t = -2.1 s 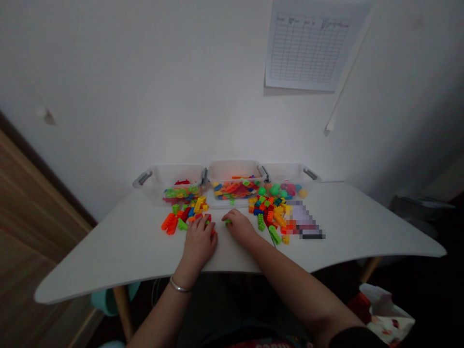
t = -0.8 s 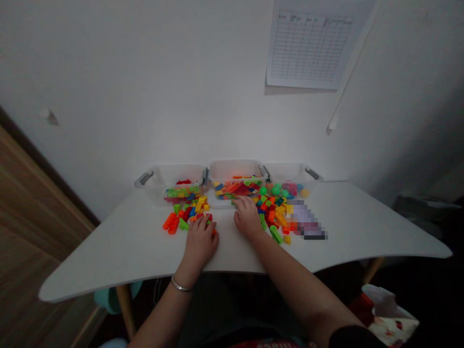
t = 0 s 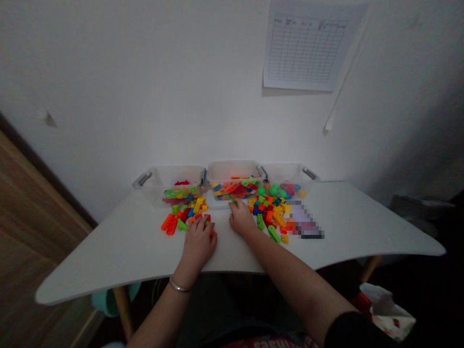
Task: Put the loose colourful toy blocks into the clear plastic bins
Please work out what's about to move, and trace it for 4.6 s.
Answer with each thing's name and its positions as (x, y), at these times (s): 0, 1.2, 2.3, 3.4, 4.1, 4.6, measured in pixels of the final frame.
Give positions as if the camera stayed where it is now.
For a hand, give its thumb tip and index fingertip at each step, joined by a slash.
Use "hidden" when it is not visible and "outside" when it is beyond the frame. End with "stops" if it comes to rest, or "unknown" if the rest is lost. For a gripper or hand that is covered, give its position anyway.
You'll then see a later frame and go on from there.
small green block: (232, 203) (247, 179) hidden hidden hidden hidden
small red block: hidden hidden hidden (225, 216) (251, 180) hidden
left hand: (213, 232)/(214, 224) (212, 232)/(213, 224) (212, 231)/(209, 215) (215, 234)/(217, 226) (214, 233)/(214, 221) (214, 233)/(215, 221)
right hand: (233, 214)/(228, 204) (247, 183)/(244, 174) (228, 226)/(221, 212) (227, 221)/(221, 217) (249, 185)/(247, 184) (253, 174)/(247, 168)

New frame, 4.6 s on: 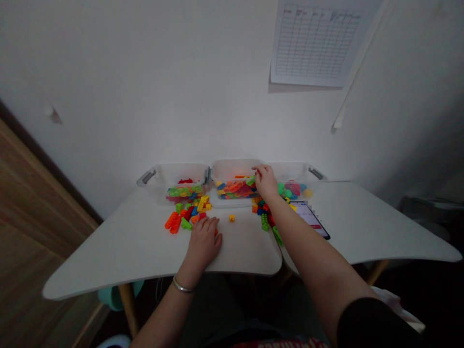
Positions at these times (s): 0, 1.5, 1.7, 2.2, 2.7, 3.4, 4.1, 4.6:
small yellow block: (232, 218) (235, 219) (236, 219) (239, 205) (251, 172) hidden hidden hidden
right hand: (259, 173)/(253, 167) (236, 221)/(230, 216) (237, 221)/(231, 214) (243, 204)/(237, 204) (253, 173)/(247, 168) (249, 179)/(242, 174) (231, 224)/(225, 219) (232, 225)/(225, 219)

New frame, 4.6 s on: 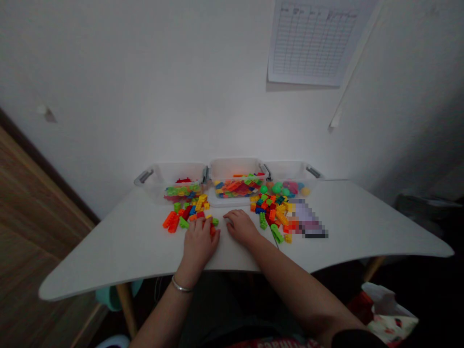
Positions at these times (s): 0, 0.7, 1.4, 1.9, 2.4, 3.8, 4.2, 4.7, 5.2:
small green block: (215, 222) (221, 224) (231, 216) (239, 195) (247, 172) hidden hidden hidden hidden
handful of mixed colourful blocks: (257, 205) (257, 205) (257, 205) (257, 205) hidden (256, 203) (233, 211) (228, 213) (228, 213)
right hand: (229, 224)/(223, 218) (223, 226)/(222, 221) (227, 219)/(230, 209) (228, 222)/(223, 220) (248, 173)/(243, 167) (251, 213)/(251, 202) (233, 215)/(227, 207) (232, 206)/(229, 204) (255, 209)/(261, 194)

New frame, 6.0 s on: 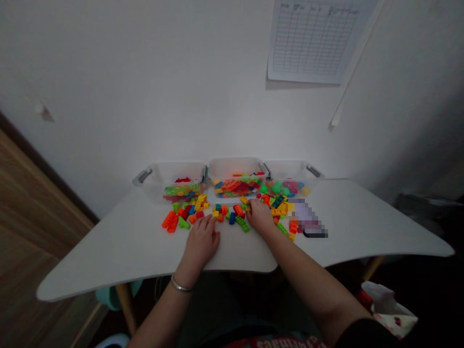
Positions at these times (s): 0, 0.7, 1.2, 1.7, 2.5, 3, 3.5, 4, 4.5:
handful of red, orange and yellow blocks: (276, 210) (274, 210) (271, 209) (268, 206) (246, 211) (246, 212) stops
handful of green and orange blocks: hidden hidden hidden hidden (285, 222) (285, 222) (281, 219) (277, 215) (270, 213)
right hand: (249, 210)/(247, 205) (267, 221)/(275, 207) (262, 212)/(269, 203) (262, 208)/(269, 203) (239, 215)/(241, 206) (244, 216)/(247, 203) (269, 218)/(280, 205) (268, 214)/(278, 207) (265, 213)/(268, 206)

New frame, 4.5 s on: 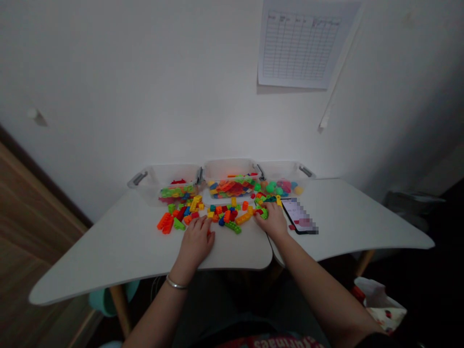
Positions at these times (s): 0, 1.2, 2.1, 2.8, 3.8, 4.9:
handful of green and orange blocks: (262, 212) (247, 208) (247, 213) stops
right hand: (258, 212)/(261, 206) (240, 207)/(240, 200) (265, 219)/(263, 210) (258, 213)/(255, 210) (262, 212)/(263, 207) (260, 206)/(264, 205)

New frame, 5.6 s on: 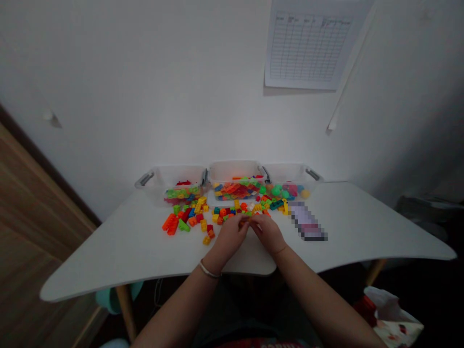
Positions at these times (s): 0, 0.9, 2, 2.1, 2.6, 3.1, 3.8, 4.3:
handful of green and orange blocks: (253, 216) (253, 216) (253, 216) (253, 216) (253, 216) (253, 216) (250, 215) (235, 217)
small yellow ring piece: (244, 217) (220, 195) hidden hidden hidden hidden hidden hidden
left hand: (248, 223)/(252, 219) (221, 198)/(219, 195) (189, 181)/(188, 180) (190, 182)/(187, 177) (226, 237)/(227, 219) (223, 237)/(221, 220) (223, 235)/(222, 220) (222, 234)/(217, 216)
right hand: (250, 223)/(247, 223) (250, 222)/(248, 221) (267, 213)/(267, 206) (269, 214)/(270, 206) (263, 215)/(264, 210) (266, 214)/(266, 211) (253, 209)/(254, 205) (230, 209)/(226, 205)

